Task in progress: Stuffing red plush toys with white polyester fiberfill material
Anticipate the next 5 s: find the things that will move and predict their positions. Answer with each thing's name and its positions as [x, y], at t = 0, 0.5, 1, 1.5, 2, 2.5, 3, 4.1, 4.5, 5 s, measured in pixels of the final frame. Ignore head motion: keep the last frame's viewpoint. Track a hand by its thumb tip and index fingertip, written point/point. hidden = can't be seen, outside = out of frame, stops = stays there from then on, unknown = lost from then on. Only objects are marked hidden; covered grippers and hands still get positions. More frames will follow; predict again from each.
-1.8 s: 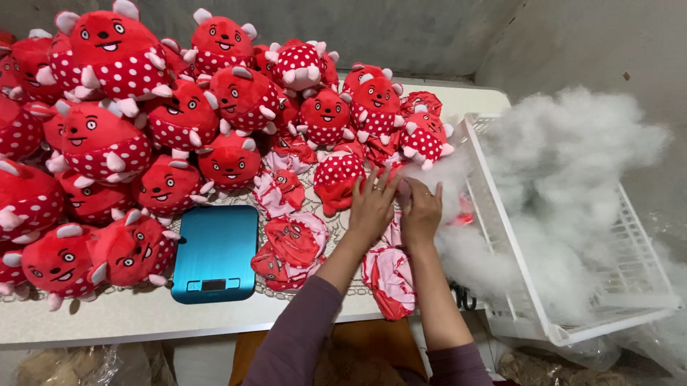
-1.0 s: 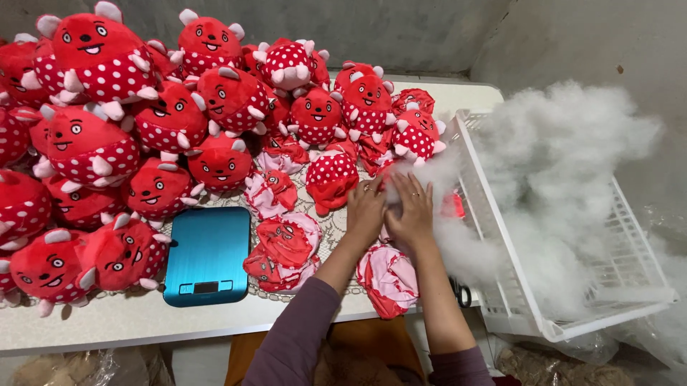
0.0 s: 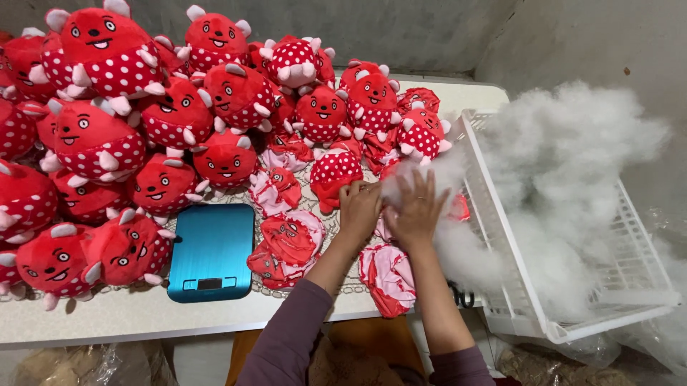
small wad of white fiberfill: hidden hidden hidden [394, 194] [373, 188] [364, 189] [346, 185] [344, 196] hidden hidden
left hand: [382, 197]/[384, 191] [390, 198]/[403, 177] [382, 189]/[389, 174] [378, 190]/[379, 189] [362, 182]/[368, 174] [362, 192]/[363, 179] [339, 194]/[332, 164] [333, 190]/[328, 168] [333, 189]/[329, 164] [328, 188]/[324, 165]
right hand: [392, 208]/[398, 176] [399, 189]/[398, 170] [393, 185]/[392, 181] [409, 192]/[406, 185] [412, 196]/[408, 169] [356, 195]/[358, 169] [343, 197]/[340, 182] [351, 203]/[348, 197] [340, 201]/[334, 189] [337, 175]/[325, 159]

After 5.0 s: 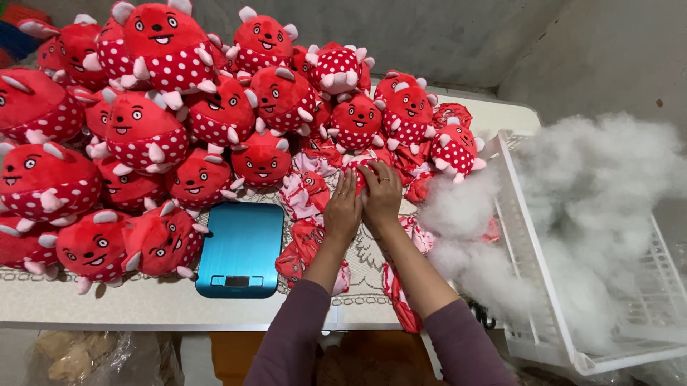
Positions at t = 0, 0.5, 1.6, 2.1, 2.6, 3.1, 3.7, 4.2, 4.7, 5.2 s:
left hand: [358, 195]/[357, 172] [362, 199]/[365, 173] [369, 204]/[367, 183] [357, 200]/[358, 175] [356, 202]/[359, 182] [351, 200]/[356, 176] [349, 201]/[355, 177] [351, 202]/[361, 176] stops
right hand: [368, 183]/[360, 166] [364, 170]/[366, 165] [369, 177]/[360, 156] [370, 195]/[363, 162] [367, 180]/[353, 158] [363, 198]/[363, 169] [372, 193]/[359, 151] [369, 195]/[370, 162] [370, 194]/[370, 177] [361, 189]/[363, 161]

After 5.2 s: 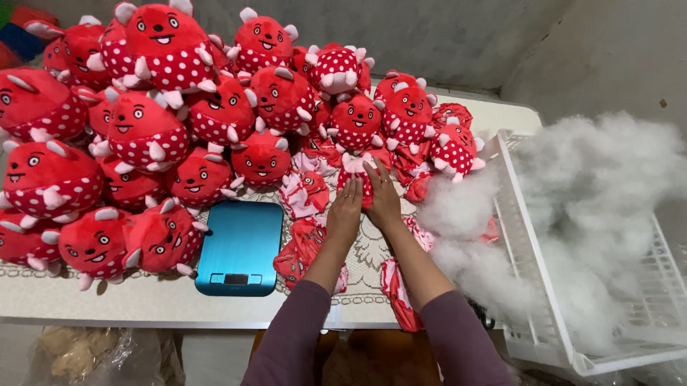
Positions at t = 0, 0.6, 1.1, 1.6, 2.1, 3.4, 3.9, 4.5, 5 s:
right hand: [361, 190]/[364, 162] [358, 180]/[351, 161] [367, 196]/[358, 158] [373, 196]/[382, 173] [379, 198]/[373, 188] [376, 196]/[370, 182] [373, 196]/[367, 181] [375, 199]/[373, 177] [367, 199]/[361, 186]

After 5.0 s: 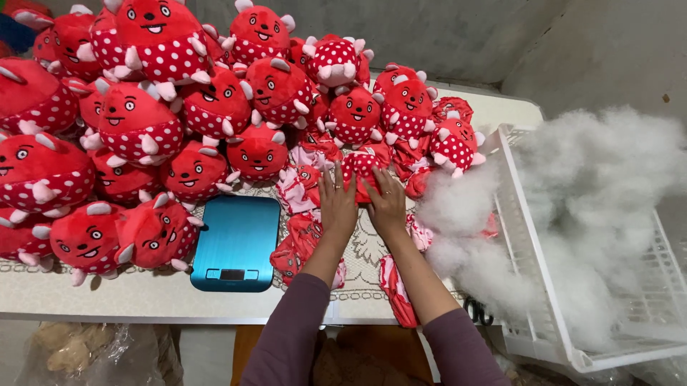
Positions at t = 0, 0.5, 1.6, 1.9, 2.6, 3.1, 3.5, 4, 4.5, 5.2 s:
right hand: [366, 194]/[360, 180] [373, 196]/[367, 177] [370, 195]/[365, 172] [363, 203]/[368, 193] [371, 193]/[370, 158] [365, 170]/[358, 156] [364, 187]/[363, 160] [364, 173]/[356, 162] [373, 203]/[365, 165] [356, 174]/[352, 150]

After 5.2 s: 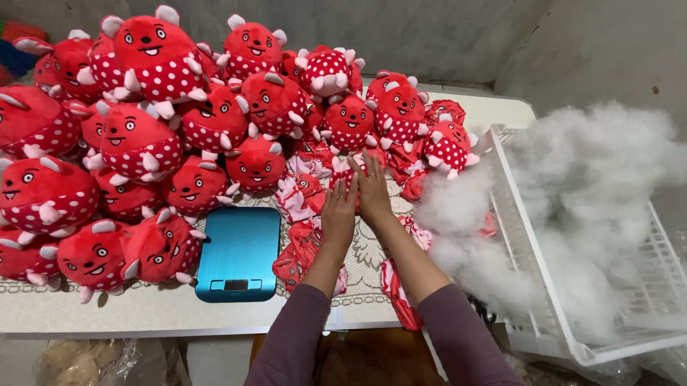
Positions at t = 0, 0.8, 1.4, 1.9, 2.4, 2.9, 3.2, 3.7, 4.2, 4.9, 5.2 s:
clump of white fiberfill: [452, 200] [460, 193] [458, 189] [459, 188] [459, 188] [462, 188] [461, 194] [456, 201] stops
small wad of white fiberfill: hidden hidden hidden hidden hidden [423, 206] [402, 198] [383, 195] hidden hidden hidden
left hand: [350, 199]/[357, 176] [416, 217]/[424, 182] [412, 201]/[416, 197] [416, 198]/[419, 189] [418, 198]/[427, 184] [411, 199]/[411, 198] [397, 194]/[395, 187] [365, 200]/[356, 169] [355, 199]/[349, 174] [354, 197]/[350, 175] [362, 201]/[362, 178]
right hand: [353, 180]/[348, 157] [439, 208]/[431, 189] [420, 211]/[421, 190] [421, 206]/[424, 189] [424, 199]/[423, 189] [436, 200]/[432, 194] [427, 205]/[435, 181] [395, 194]/[387, 183] [352, 212]/[352, 201] [353, 201]/[354, 200] [362, 179]/[371, 176]

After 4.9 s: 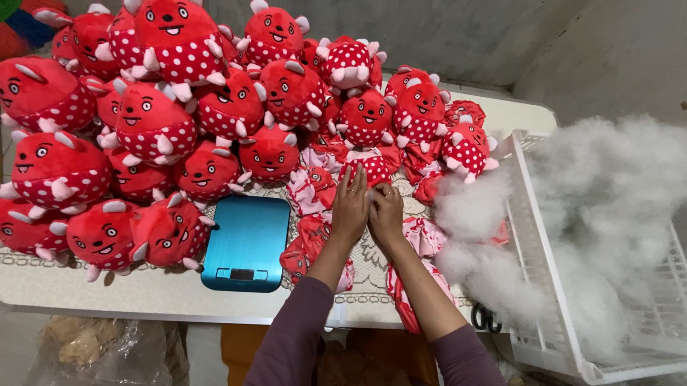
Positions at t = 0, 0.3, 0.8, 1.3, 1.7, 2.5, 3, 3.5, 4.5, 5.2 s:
clump of white fiberfill: [472, 204] [472, 204] [472, 204] [472, 204] [472, 204] [472, 204] [484, 198] [481, 200] [481, 192] [479, 192]
left hand: [369, 192]/[366, 169] [376, 196]/[378, 174] [369, 189]/[365, 167] [370, 192]/[372, 171] [360, 196]/[365, 168] [379, 199]/[377, 166] [439, 211]/[458, 182] [449, 213]/[469, 188] [446, 196]/[452, 184] [438, 198]/[438, 198]
right hand: [366, 196]/[367, 195] [377, 175]/[387, 172] [370, 193]/[372, 189] [368, 164]/[366, 161] [373, 184]/[366, 166] [419, 190]/[429, 174] [455, 220]/[454, 203] [463, 234]/[479, 194] [449, 201]/[450, 182] [464, 206]/[464, 197]

